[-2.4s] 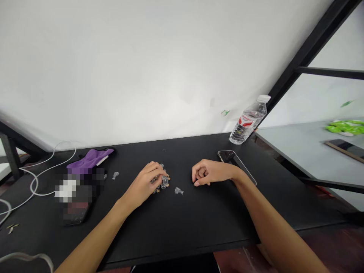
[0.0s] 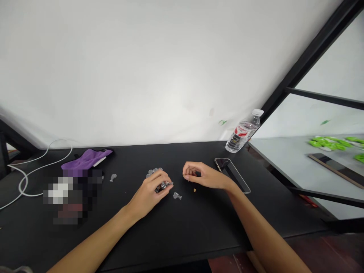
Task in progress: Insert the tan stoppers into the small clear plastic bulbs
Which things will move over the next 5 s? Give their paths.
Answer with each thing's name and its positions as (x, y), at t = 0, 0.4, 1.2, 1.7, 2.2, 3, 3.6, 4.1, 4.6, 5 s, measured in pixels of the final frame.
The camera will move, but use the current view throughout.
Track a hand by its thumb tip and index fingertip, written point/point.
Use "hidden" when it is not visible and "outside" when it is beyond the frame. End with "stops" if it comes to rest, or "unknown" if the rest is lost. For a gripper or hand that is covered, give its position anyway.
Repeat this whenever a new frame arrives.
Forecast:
small clear plastic bulb: (168, 184) (172, 190) hidden hidden (177, 203) stops
small clear plastic bulb: hidden hidden hidden hidden hidden hidden hidden (166, 189) (168, 177) (171, 180)
small tan stopper: (186, 181) (194, 185) (194, 186) stops
left hand: (170, 185)/(172, 184) (173, 191)/(176, 190) (178, 204)/(177, 205) (183, 205)/(186, 204) (169, 192)/(173, 187) (169, 188)/(172, 186) (166, 188)/(169, 184) (169, 193)/(171, 189) (166, 181)/(171, 175) (169, 184)/(177, 179)
right hand: (184, 177)/(187, 177) (194, 188)/(196, 186) (194, 189)/(194, 185) (195, 190)/(197, 186) (191, 181)/(193, 179) (186, 182)/(192, 181) (184, 181)/(187, 180) (182, 183)/(185, 183) (177, 177)/(176, 179) (173, 177)/(177, 185)

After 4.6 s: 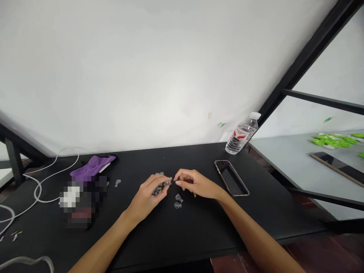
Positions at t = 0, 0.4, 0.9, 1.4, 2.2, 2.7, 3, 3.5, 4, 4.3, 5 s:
small clear plastic bulb: (168, 183) (171, 186) (172, 186) (176, 192) stops
small tan stopper: (172, 180) (174, 182) (175, 184) (191, 179) (193, 188) stops
left hand: (167, 187)/(171, 180) (169, 189)/(177, 184) (171, 189)/(176, 186) (175, 193)/(179, 190) (179, 193)/(182, 189) (178, 195)/(181, 192) stops
right hand: (176, 182)/(176, 183) (173, 183)/(177, 189) (174, 180)/(181, 189) (189, 181)/(191, 182) (190, 186)/(191, 187) (190, 186)/(189, 184) (190, 185)/(189, 183) (191, 185)/(190, 183) (190, 183)/(189, 181) stops

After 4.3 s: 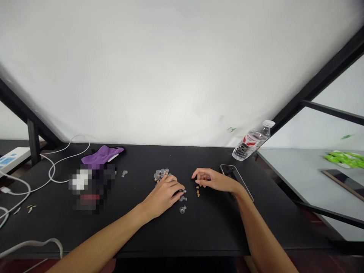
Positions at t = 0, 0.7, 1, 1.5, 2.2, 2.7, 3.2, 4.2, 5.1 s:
small clear plastic bulb: hidden hidden hidden hidden hidden (159, 193) (170, 191) (179, 188) (178, 193)
small tan stopper: hidden hidden hidden hidden hidden (163, 193) (175, 193) hidden (198, 185)
left hand: (183, 192)/(187, 191) (182, 192)/(185, 190) (182, 191)/(185, 189) (182, 192)/(185, 193) (173, 181)/(178, 179) (164, 201)/(156, 192) (174, 194)/(171, 191) (178, 190)/(179, 187) (176, 190)/(183, 187)
right hand: (195, 181)/(193, 179) (196, 181)/(194, 179) (195, 181)/(194, 179) (196, 180)/(193, 178) (189, 171)/(190, 175) (187, 172)/(188, 176) (185, 171)/(185, 176) (192, 173)/(197, 179) (194, 178)/(198, 183)

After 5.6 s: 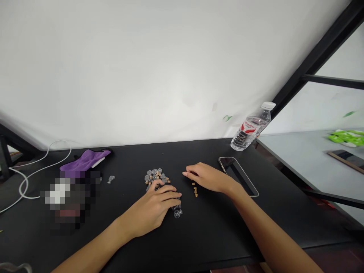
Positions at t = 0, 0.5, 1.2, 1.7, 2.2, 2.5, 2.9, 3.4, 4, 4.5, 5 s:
small clear plastic bulb: (178, 214) (178, 214) (178, 214) (178, 214) (178, 214) (176, 210) (176, 208) (179, 203) hidden hidden hidden
small clear plastic bulb: hidden (165, 180) (167, 184) (168, 184) (168, 196) hidden hidden hidden hidden hidden hidden
small tan stopper: hidden (169, 182) (172, 182) (190, 177) (194, 182) (197, 185) stops
left hand: (170, 203)/(183, 205) (162, 185)/(169, 184) (170, 189)/(172, 181) (166, 185)/(172, 182) (174, 196)/(178, 185) (182, 213)/(181, 185) (178, 209)/(182, 189) (176, 203)/(179, 188) (163, 186)/(170, 179) (165, 187)/(171, 181) (163, 182)/(170, 177)
right hand: (184, 172)/(196, 180) (174, 181)/(175, 179) (171, 179)/(172, 182) (191, 178)/(188, 177) (196, 184)/(191, 181) (195, 183)/(191, 181) (188, 170)/(187, 172) (190, 171)/(185, 170) (188, 171)/(183, 171) stops

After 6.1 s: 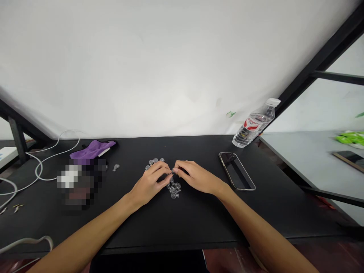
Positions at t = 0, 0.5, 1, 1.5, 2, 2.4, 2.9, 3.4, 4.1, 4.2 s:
small clear plastic bulb: (171, 172) (174, 172) (175, 171) (175, 179) (174, 181) (174, 181) (174, 181) (174, 181) hidden hidden
small clear plastic bulb: hidden hidden hidden hidden hidden hidden (152, 177) (153, 178) (167, 178) (167, 177)
small tan stopper: (175, 171) (180, 169) (187, 169) (191, 170) (192, 171) (191, 171) hidden hidden hidden hidden
small tan stopper: hidden hidden hidden hidden hidden hidden hidden (157, 177) (171, 176) (172, 175)
left hand: (170, 175)/(172, 174) (173, 173)/(174, 174) (176, 171)/(176, 172) (177, 177)/(179, 180) (164, 168)/(169, 169) (155, 173)/(158, 171) (159, 185)/(155, 181) (157, 182)/(155, 180) (169, 180)/(170, 180) (169, 179)/(170, 178)
right hand: (175, 168)/(178, 176) (178, 169)/(181, 175) (185, 166)/(189, 170) (189, 168)/(192, 170) (190, 170)/(192, 171) (189, 170)/(192, 171) (192, 172)/(194, 173) (188, 163)/(193, 168) (172, 175)/(175, 181) (174, 173)/(176, 179)

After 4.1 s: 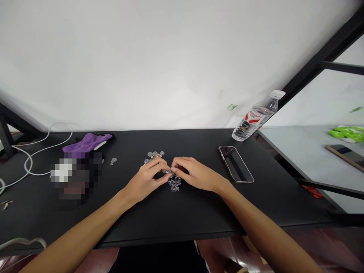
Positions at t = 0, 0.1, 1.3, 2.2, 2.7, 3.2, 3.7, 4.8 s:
small clear plastic bulb: hidden hidden (149, 166) (160, 171) (166, 169) (167, 167) (170, 167) (171, 169)
small tan stopper: (172, 170) (172, 168) (194, 165) hidden hidden hidden hidden hidden
small tan stopper: hidden hidden hidden hidden (172, 168) (181, 162) (180, 163) (183, 164)
left hand: (169, 174)/(170, 173) (169, 172)/(170, 172) (153, 173)/(152, 167) (159, 175)/(162, 171) (167, 173)/(168, 169) (165, 169)/(167, 166) (167, 169)/(173, 166) (153, 158)/(159, 159)
right hand: (172, 168)/(175, 175) (174, 166)/(176, 172) (193, 165)/(195, 167) (178, 159)/(180, 164) (172, 164)/(175, 172) (181, 159)/(185, 164) (186, 157)/(190, 160) (184, 163)/(186, 166)

